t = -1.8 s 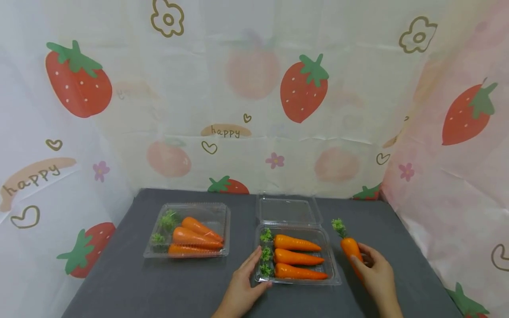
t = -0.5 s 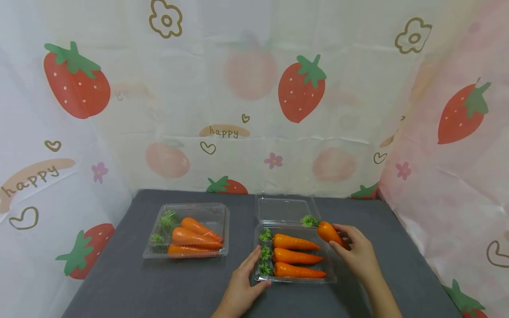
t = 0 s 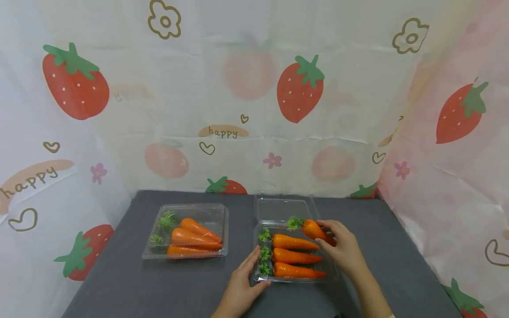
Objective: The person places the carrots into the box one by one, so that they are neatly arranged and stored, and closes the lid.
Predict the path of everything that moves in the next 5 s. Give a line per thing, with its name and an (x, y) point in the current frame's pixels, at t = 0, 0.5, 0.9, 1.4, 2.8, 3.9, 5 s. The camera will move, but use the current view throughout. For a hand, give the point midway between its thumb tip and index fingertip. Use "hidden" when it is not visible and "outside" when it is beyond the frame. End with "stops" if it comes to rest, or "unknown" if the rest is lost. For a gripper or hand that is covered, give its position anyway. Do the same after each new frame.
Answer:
orange carrot with green top: (314, 231) (301, 228) (293, 230) (290, 233) (288, 241) stops
left hand: (263, 257) (263, 256) (263, 256) (263, 256) (263, 258) (263, 257) (258, 244)
right hand: (308, 226) (295, 225) (289, 226) (285, 230) (283, 237) (293, 229) (313, 217)

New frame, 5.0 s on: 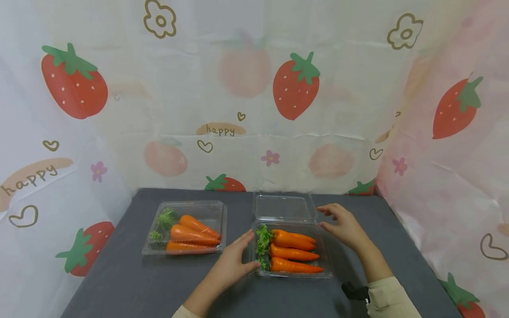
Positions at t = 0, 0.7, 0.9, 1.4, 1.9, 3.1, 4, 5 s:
left hand: (255, 240) (254, 200) (254, 201) (254, 206) (254, 207) (253, 202) (256, 190) (259, 192)
right hand: (310, 213) (314, 208) (313, 209) (311, 212) (310, 212) (312, 208) (318, 196) (326, 196)

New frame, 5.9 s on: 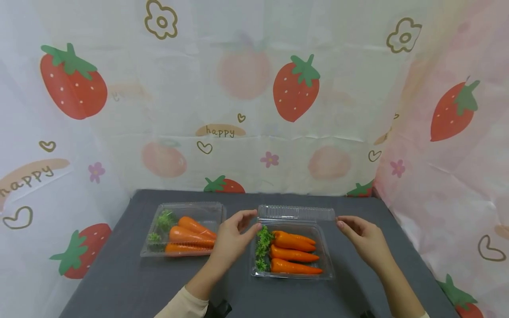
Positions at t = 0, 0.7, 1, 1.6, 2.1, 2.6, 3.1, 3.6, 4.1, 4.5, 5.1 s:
clear plastic clamshell box: (290, 246) (291, 246) (291, 243) (287, 235) (284, 230) stops
left hand: (258, 215) (255, 227) (254, 231) (251, 233) (249, 233) (248, 234) (248, 234) (247, 234) (247, 236) (247, 238) (250, 242)
right hand: (328, 217) (326, 232) (324, 235) (317, 237) (312, 236) (309, 236) (309, 236) (310, 237) stops

